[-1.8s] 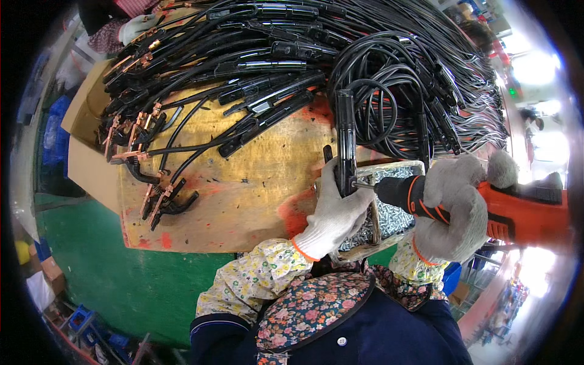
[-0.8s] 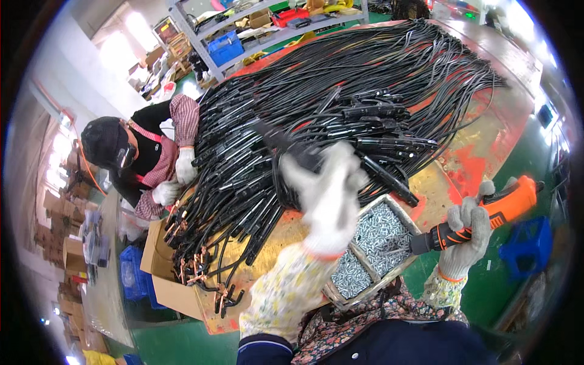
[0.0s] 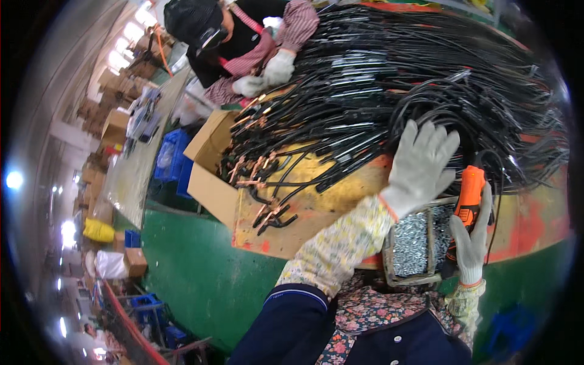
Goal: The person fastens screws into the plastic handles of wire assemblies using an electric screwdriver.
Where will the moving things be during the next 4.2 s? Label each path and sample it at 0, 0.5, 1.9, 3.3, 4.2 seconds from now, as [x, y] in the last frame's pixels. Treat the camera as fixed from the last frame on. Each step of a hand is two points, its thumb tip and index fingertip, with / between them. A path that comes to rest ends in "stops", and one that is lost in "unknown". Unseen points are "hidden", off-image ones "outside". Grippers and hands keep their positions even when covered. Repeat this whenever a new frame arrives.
orange electric screwdriver: [466, 212] [460, 191] [460, 191] [460, 191] [504, 239]
black cable with clamp handle: [349, 170] [349, 170] [333, 207] [375, 170] [364, 171]
left hand: [453, 172]/[454, 132] [255, 201]/[260, 195] [300, 215]/[315, 188] [390, 204]/[372, 161] [397, 200]/[388, 195]
right hand: [459, 218]/[486, 183] [395, 191]/[382, 167] [360, 202]/[360, 182] [382, 154]/[394, 129] [530, 230]/[537, 184]

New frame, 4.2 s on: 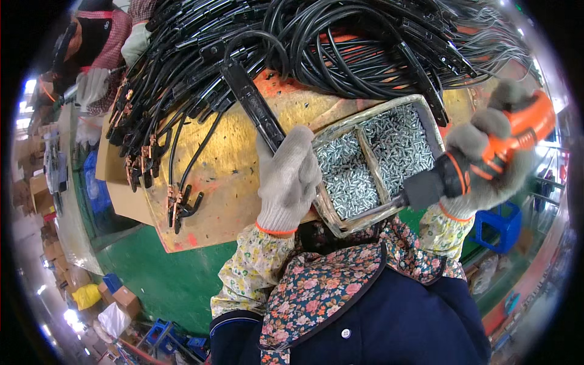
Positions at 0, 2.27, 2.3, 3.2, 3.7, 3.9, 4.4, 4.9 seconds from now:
orange electric screwdriver: [484, 155] [450, 122] [450, 122] [445, 159] [519, 164] [505, 168] [486, 166] [508, 156]
black cable with clamp handle: [255, 109] [275, 120] [274, 120] [282, 116] [270, 120] [256, 117] [253, 120] [261, 118]
left hand: [307, 133]/[295, 129] [258, 144]/[322, 162] [258, 145]/[322, 163] [260, 136]/[322, 146] [274, 143]/[328, 159] [301, 134]/[306, 120] [320, 137]/[294, 121] [328, 140]/[320, 141]
right hand: [527, 148]/[518, 80] [473, 96]/[469, 66] [471, 96]/[467, 67] [405, 155]/[451, 43] unknown

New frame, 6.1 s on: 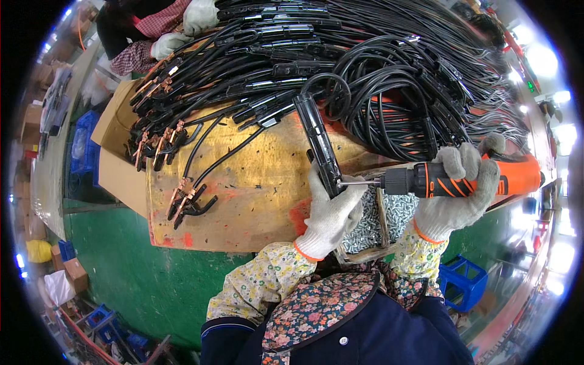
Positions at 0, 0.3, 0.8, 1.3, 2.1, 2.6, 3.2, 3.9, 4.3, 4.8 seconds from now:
orange electric screwdriver: [465, 178] [462, 178] [470, 191] [463, 187] [487, 163] [501, 243] [453, 193] [429, 168] stops
black cable with clamp handle: [318, 144] [320, 144] [318, 143] [325, 146] [317, 142] [433, 64] hidden hidden hidden hidden
black cable with clamp handle: [278, 113] [278, 113] [278, 113] [278, 113] [278, 113] [278, 113] [278, 113] [293, 111] [226, 168] [242, 179]
left hand: [361, 181]/[341, 169] [362, 182]/[342, 169] [364, 181]/[340, 169] [367, 182]/[337, 165] [360, 187]/[344, 164] [470, 99]/[449, 83] [410, 94]/[400, 53] [213, 212]/[206, 211] [177, 194]/[170, 174] [212, 195]/[213, 170]
right hand: [492, 165]/[499, 136] [488, 162]/[492, 131] [494, 180]/[502, 143] [449, 173]/[477, 135] [421, 143]/[429, 120] [514, 238]/[518, 223] [441, 192]/[470, 170] [316, 120]/[302, 109] [259, 158]/[252, 136] [267, 184]/[271, 155]

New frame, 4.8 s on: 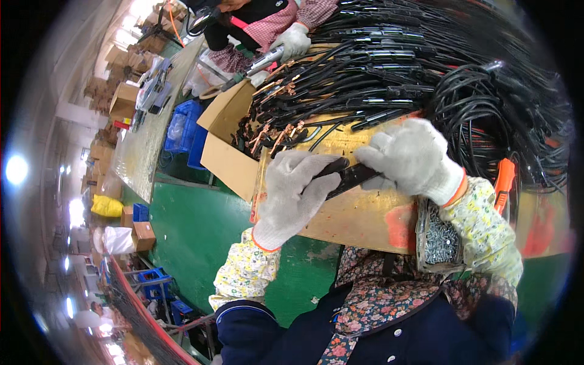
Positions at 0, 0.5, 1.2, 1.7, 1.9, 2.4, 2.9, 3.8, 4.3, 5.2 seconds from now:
orange electric screwdriver: [503, 189] [503, 189] [503, 189] [503, 189] [503, 189] [494, 204] [537, 222] [527, 214] stops
black cable with clamp handle: [354, 175] [425, 175] [437, 173] [440, 170] [431, 146] [364, 154] [395, 154] [395, 155] [394, 155] [393, 161]
left hand: [333, 180]/[336, 161] [404, 170]/[416, 191] [429, 165]/[420, 129] [436, 170]/[434, 133] [440, 177]/[435, 139] [397, 181]/[389, 160] [423, 172]/[424, 184] [429, 177]/[424, 182] [430, 177]/[420, 180] [427, 185]/[428, 184]
right hand: [375, 182]/[382, 158] [449, 104]/[434, 101] [447, 99]/[455, 116] [457, 91]/[459, 106] [453, 86]/[452, 84] [491, 217]/[509, 202] [559, 212]/[561, 189] [526, 199]/[537, 175] [524, 199]/[538, 178] [539, 196]/[542, 178]

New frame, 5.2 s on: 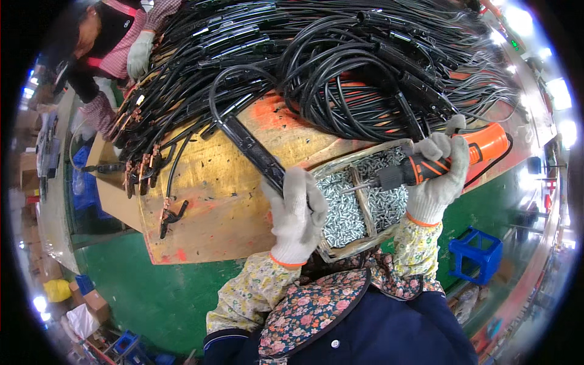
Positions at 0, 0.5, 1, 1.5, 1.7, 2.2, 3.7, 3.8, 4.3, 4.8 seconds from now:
orange electric screwdriver: [444, 161] [405, 154] [417, 155] [432, 180] [445, 178] [433, 203] [472, 181] [508, 203] [486, 190] [486, 198]
left hand: [299, 171]/[303, 168] [267, 176]/[291, 159] [271, 174]/[300, 161] [301, 170]/[303, 167] [315, 171]/[300, 161] [276, 173]/[319, 179] [282, 173]/[302, 177] [284, 175]/[303, 175] [309, 168]/[282, 148] [309, 169]/[291, 150]
right hand: [460, 140]/[457, 117] [430, 126]/[423, 107] [439, 128]/[434, 108] [450, 172]/[464, 119] [485, 169]/[495, 120] [445, 201]/[498, 117] [465, 192]/[487, 157] [514, 209]/[531, 183] [483, 175]/[494, 154] [481, 184]/[493, 165]

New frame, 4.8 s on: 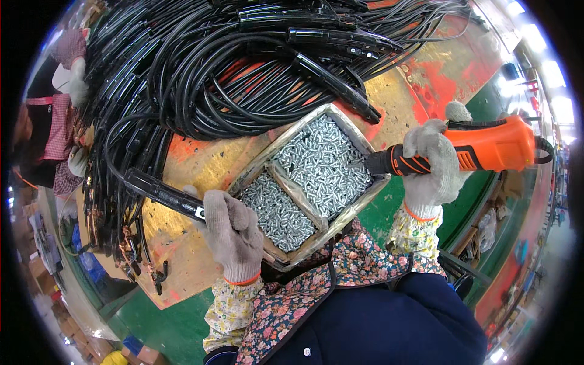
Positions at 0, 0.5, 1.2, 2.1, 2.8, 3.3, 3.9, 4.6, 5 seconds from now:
orange electric screwdriver: [454, 152] [471, 146] [316, 113] [166, 233] [145, 230] [167, 230] [166, 184] [492, 191] [473, 176]
black cable with clamp handle: [171, 196] [177, 197] [188, 183] [204, 173] [207, 170] [212, 166] [208, 170] [143, 221] outside
left hand: [219, 195]/[201, 180] [232, 192]/[207, 183] [242, 189]/[223, 186] [243, 186]/[229, 176] [249, 190]/[231, 177] [250, 185]/[230, 173] [246, 186]/[232, 175] [196, 231]/[175, 212] outside
right hand: [439, 136]/[453, 99] [495, 124]/[494, 90] [322, 62]/[314, 27] [158, 229]/[90, 131] unknown

